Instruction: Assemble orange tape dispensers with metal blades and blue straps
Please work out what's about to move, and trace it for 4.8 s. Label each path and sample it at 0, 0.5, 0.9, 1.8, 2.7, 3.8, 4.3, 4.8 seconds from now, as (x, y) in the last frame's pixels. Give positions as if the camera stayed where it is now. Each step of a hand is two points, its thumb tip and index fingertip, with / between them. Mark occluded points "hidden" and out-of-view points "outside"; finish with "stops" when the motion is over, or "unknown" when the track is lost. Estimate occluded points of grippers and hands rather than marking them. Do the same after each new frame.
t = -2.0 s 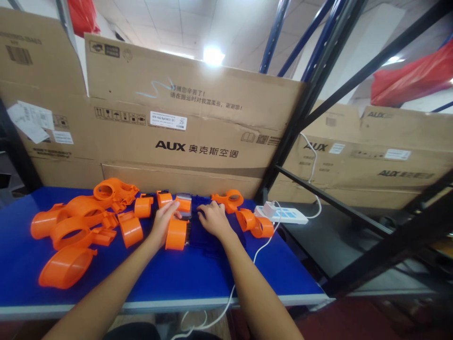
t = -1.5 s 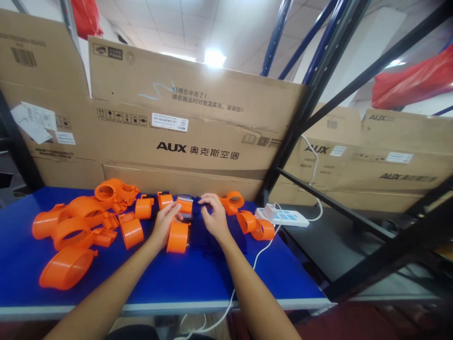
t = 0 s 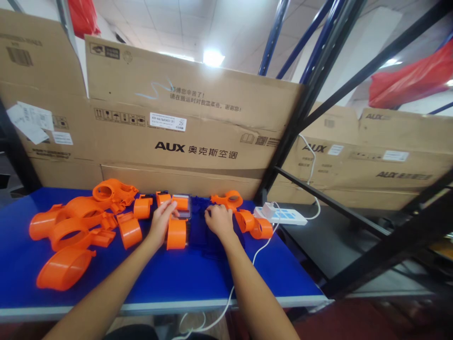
black blade cover: hidden hidden (198, 213) (187, 202) (179, 203) stops
left hand: (175, 202)/(174, 206) (170, 200)/(170, 207) (171, 201)/(171, 207) (182, 208)/(182, 203) (176, 203)/(175, 209) stops
right hand: (206, 210)/(206, 211) (190, 225)/(189, 223) (195, 216)/(195, 214) (195, 208)/(194, 202) (202, 211)/(201, 209) (201, 209)/(200, 213) (196, 229)/(196, 220) (198, 211)/(198, 209)

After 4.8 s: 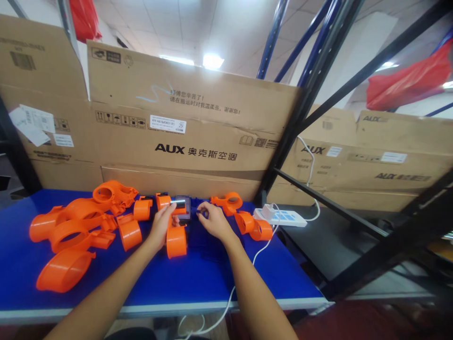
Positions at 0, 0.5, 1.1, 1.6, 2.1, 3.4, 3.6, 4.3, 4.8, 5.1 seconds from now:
orange tape dispenser: (176, 234) (180, 242) (181, 241) (182, 239) (181, 237) (179, 244) (179, 245) (176, 234) (178, 238) (179, 240)
blue plastic strap: (201, 213) (195, 202) (191, 211) (189, 211) (185, 209) (187, 214) (186, 214) (175, 203) (178, 205) (179, 207)
left hand: (176, 203)/(175, 210) (183, 209)/(182, 205) (185, 214)/(182, 207) (183, 213)/(182, 207) (182, 212)/(180, 208) (189, 216)/(193, 214) (190, 216)/(192, 213) (173, 199)/(184, 204) unknown
right hand: (198, 214)/(197, 211) (195, 205)/(197, 203) (192, 215)/(190, 210) (191, 216)/(185, 208) (189, 216)/(182, 206) (189, 208)/(194, 208) (188, 210)/(191, 208) (202, 219)/(207, 220) (207, 205)/(206, 209) (204, 202)/(205, 204)

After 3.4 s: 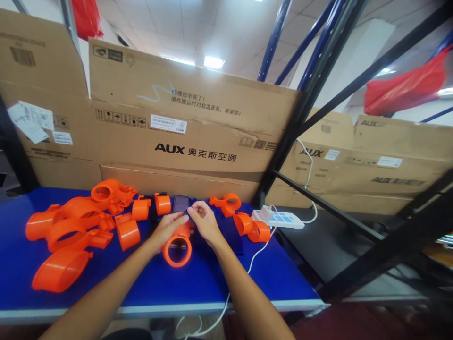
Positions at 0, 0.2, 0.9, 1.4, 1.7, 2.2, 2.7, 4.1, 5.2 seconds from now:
orange tape dispenser: (178, 244) (178, 245) (175, 233) (177, 237) (177, 239) (178, 232) (184, 228) (173, 211) (184, 229)
blue plastic strap: (186, 213) (185, 213) (175, 202) (177, 205) (179, 207) (174, 203) (176, 203) (184, 206) (186, 202)
left hand: (189, 216)/(192, 214) (189, 216)/(192, 213) (172, 199)/(183, 204) unknown
right hand: (189, 208)/(193, 208) (187, 209)/(191, 208) (201, 219)/(206, 220) (206, 205)/(206, 209) (203, 202)/(205, 204) (190, 211)/(186, 201) (191, 211)/(193, 195) (183, 226)/(185, 204) (195, 205)/(184, 215)

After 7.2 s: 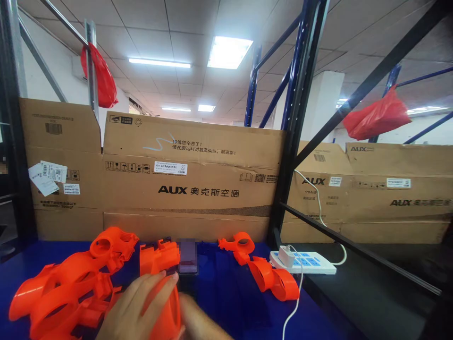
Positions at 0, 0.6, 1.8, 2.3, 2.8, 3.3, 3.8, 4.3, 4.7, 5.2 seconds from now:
orange tape dispenser: (137, 321) (121, 316) stops
orange tape dispenser: (162, 297) (196, 279) (167, 297) (165, 301) (163, 305) stops
left hand: (164, 308)/(173, 277) (194, 264)/(192, 243) (168, 260)/(168, 251) unknown

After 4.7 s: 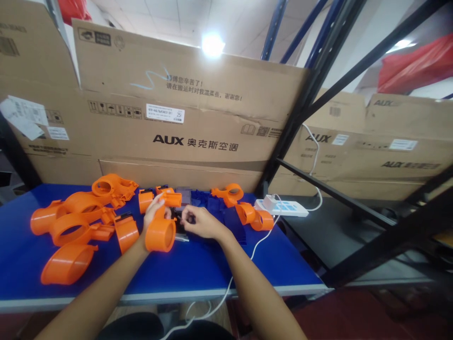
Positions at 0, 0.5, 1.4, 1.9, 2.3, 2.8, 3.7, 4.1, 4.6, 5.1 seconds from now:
orange tape dispenser: (162, 228) (162, 227) (184, 220) (178, 223) (179, 224) (182, 227) (178, 224) (180, 223) (183, 224) (173, 221)
metal blade: hidden (180, 225) (206, 191) (204, 193) (202, 194) (199, 195) (195, 192) (193, 193) (188, 194) (177, 189)
left hand: (165, 199)/(167, 199) (165, 199)/(167, 198) (186, 194)/(186, 187) (179, 197)/(180, 190) (180, 198)/(180, 192) (182, 200)/(181, 192) (177, 197)/(177, 190) (178, 196)/(178, 190) (181, 198)/(180, 190) (172, 194)/(173, 192)
right hand: (186, 223)/(184, 221) (177, 229)/(173, 224) (207, 190)/(204, 189) (201, 194)/(201, 196) (198, 196)/(199, 199) (196, 198)/(196, 199) (203, 193)/(202, 192) (202, 193)/(200, 194) (197, 197)/(195, 198) (188, 219)/(189, 217)

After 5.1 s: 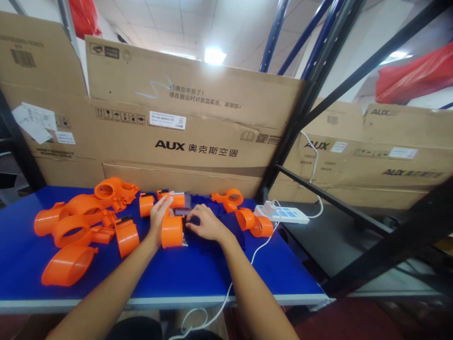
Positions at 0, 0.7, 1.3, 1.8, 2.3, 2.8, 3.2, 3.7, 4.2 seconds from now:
orange tape dispenser: (173, 225) (174, 226) (183, 230) (181, 231) (180, 229) (181, 230) (181, 229) (181, 230) hidden
black blade cover: (194, 220) (198, 214) (188, 200) (183, 202) (179, 200) (179, 201) (179, 201) (181, 200) hidden
blue plastic strap: hidden hidden hidden hidden hidden (200, 208) (197, 200) stops
left hand: (172, 198)/(173, 196) (174, 199)/(174, 199) (182, 203)/(181, 197) stops
right hand: (187, 224)/(188, 221) (192, 216)/(192, 213) (193, 205)/(193, 200) (192, 208)/(187, 199) (197, 218)/(196, 198) (202, 213)/(199, 213) (199, 200)/(197, 200) (197, 201)/(197, 198) (193, 204)/(193, 200)

